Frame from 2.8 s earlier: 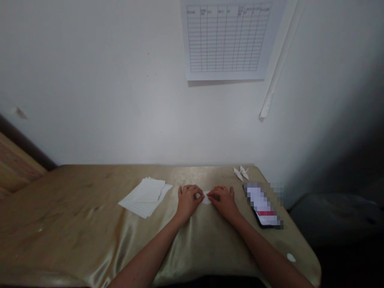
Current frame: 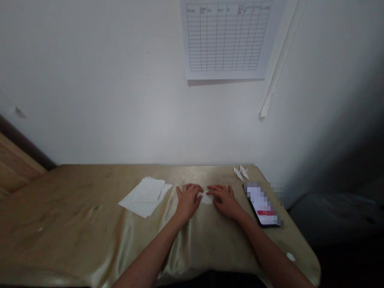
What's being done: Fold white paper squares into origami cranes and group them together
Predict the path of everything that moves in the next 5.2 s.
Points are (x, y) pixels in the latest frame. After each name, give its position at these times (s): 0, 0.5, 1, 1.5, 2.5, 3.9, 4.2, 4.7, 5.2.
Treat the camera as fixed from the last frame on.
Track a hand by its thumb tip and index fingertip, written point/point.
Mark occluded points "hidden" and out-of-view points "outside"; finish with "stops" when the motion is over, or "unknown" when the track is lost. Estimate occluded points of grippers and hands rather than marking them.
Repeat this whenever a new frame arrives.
left hand: (201, 197)/(204, 193) (204, 198)/(206, 197) (205, 198)/(207, 195) (203, 198)/(204, 197) (203, 204)/(203, 204) stops
right hand: (217, 201)/(206, 194) (212, 200)/(209, 193) (213, 198)/(210, 195) (213, 198)/(209, 194) (211, 202)/(206, 203) (211, 202)/(210, 204) stops

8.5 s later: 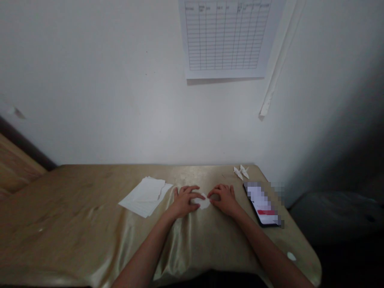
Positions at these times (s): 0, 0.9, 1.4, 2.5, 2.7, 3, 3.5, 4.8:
small folded white paper: (204, 202) (204, 198) (220, 190) (206, 196) stops
left hand: (198, 208)/(205, 201) (200, 200)/(202, 192) (200, 200)/(202, 187) (201, 196)/(203, 194) (202, 199)/(204, 195) (203, 201)/(204, 195) (204, 204)/(206, 197) (203, 206)/(206, 198)
right hand: (212, 200)/(208, 198) (211, 199)/(211, 200) (219, 189)/(219, 191) (212, 198)/(208, 197) (216, 197)/(208, 195) (219, 197)/(207, 196) (215, 196)/(210, 199) (212, 195)/(212, 197)

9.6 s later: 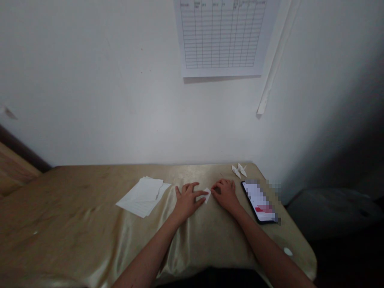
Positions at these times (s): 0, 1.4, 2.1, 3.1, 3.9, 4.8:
right hand: (212, 190)/(212, 190) (208, 199)/(211, 191) (212, 190)/(211, 190) (210, 199)/(207, 197) (207, 201)/(207, 199) (209, 196)/(205, 195)

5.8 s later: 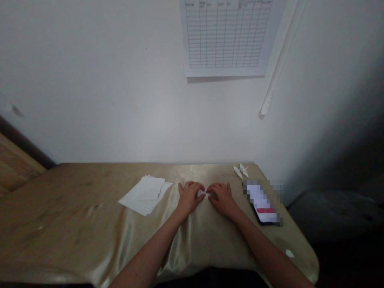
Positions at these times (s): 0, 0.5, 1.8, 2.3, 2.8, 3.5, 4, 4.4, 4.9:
left hand: (204, 195)/(205, 192) (205, 198)/(204, 195) (202, 196)/(203, 196) (202, 197)/(203, 196) (201, 195)/(203, 194) (204, 200)/(204, 195) (208, 206)/(204, 194) (202, 197)/(204, 195) (202, 197)/(203, 195)
right hand: (211, 197)/(206, 193) (210, 196)/(206, 193) (214, 200)/(205, 193) (217, 202)/(206, 193) (214, 198)/(206, 193) (211, 194)/(208, 191) (212, 195)/(208, 191) (211, 198)/(208, 192) (211, 207)/(209, 192)

